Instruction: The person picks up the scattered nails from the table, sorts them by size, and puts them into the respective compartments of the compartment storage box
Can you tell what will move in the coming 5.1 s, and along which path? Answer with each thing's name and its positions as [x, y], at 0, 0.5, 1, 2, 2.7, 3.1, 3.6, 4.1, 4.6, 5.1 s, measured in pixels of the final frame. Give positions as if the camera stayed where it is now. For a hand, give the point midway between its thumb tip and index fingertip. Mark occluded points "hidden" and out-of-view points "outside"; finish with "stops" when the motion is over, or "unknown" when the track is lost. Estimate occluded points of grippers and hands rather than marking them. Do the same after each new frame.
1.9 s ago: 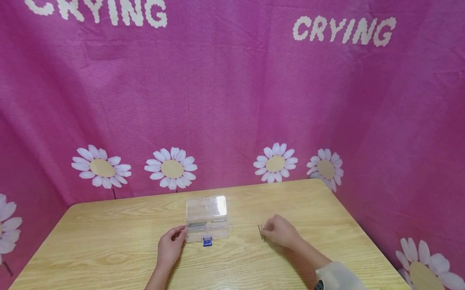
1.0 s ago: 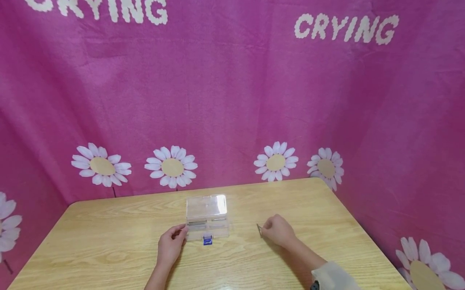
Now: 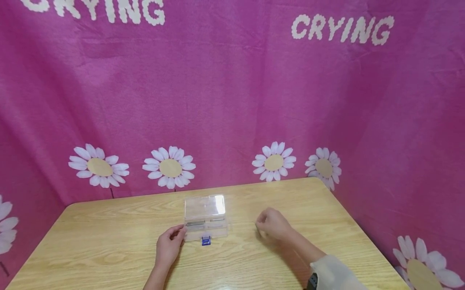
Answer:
long metal nail: [256, 225] [243, 222] [234, 220] [216, 219] [211, 219] [212, 220] [213, 220] hidden hidden hidden
right hand: [259, 221] [248, 220] [240, 218] [224, 218] [218, 217] [218, 217] [217, 217] [225, 216] [233, 216] [244, 218]

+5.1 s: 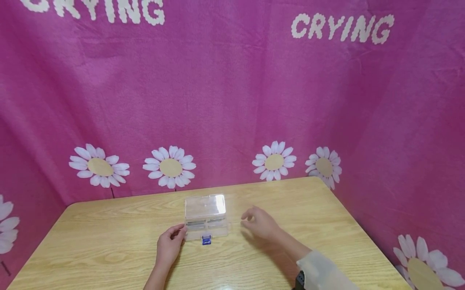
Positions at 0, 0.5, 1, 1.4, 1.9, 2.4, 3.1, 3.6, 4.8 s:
long metal nail: [257, 227] [257, 227] [257, 227] [258, 228] [257, 228] [257, 230] [256, 229] [253, 227] [237, 221]
right hand: [245, 218] [253, 220] [261, 227] [261, 230] [262, 229] [262, 229] [261, 227] [259, 224] [244, 219]

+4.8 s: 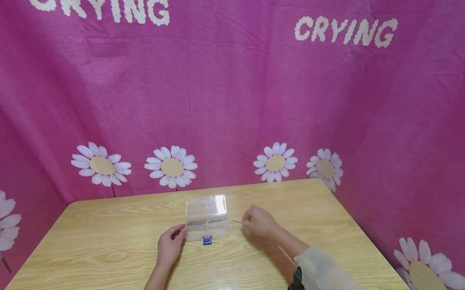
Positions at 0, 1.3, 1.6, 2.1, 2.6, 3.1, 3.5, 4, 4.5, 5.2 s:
long metal nail: [238, 222] [221, 217] [218, 218] [215, 219] [215, 219] [216, 220] hidden hidden hidden hidden
right hand: [245, 219] [229, 216] [226, 217] [221, 217] [221, 217] [221, 217] [221, 214] [237, 214] [254, 217] [276, 238]

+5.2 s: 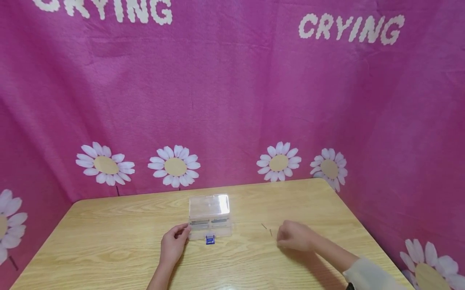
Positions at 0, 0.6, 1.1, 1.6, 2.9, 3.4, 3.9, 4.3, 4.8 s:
short metal nail: hidden [282, 244] [281, 243] [272, 237] [247, 226] [237, 225] [226, 226] [220, 226] [219, 227]
right hand: [279, 239] [285, 241] [283, 238] [275, 232] [250, 222] [240, 223] [230, 222] [224, 223] [222, 224]

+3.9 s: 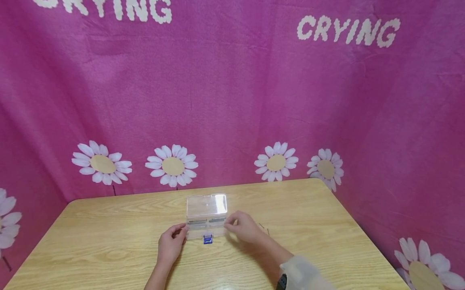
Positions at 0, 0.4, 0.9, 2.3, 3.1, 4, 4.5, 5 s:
right hand: [228, 221] [222, 222] [220, 223] [247, 216] [271, 221] [271, 228] [270, 226] [266, 223]

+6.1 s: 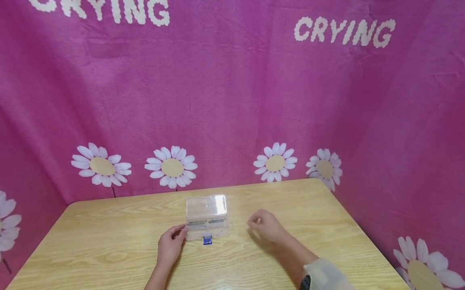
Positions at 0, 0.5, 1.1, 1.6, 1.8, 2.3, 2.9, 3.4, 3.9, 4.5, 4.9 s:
short metal nail: [248, 223] [240, 222] [229, 224] [221, 224] [218, 225] [215, 226] [215, 227] hidden hidden hidden hidden
right hand: [250, 219] [243, 220] [233, 221] [225, 222] [222, 223] [219, 224] [219, 224] [219, 223] [223, 220] [240, 217] [250, 216]

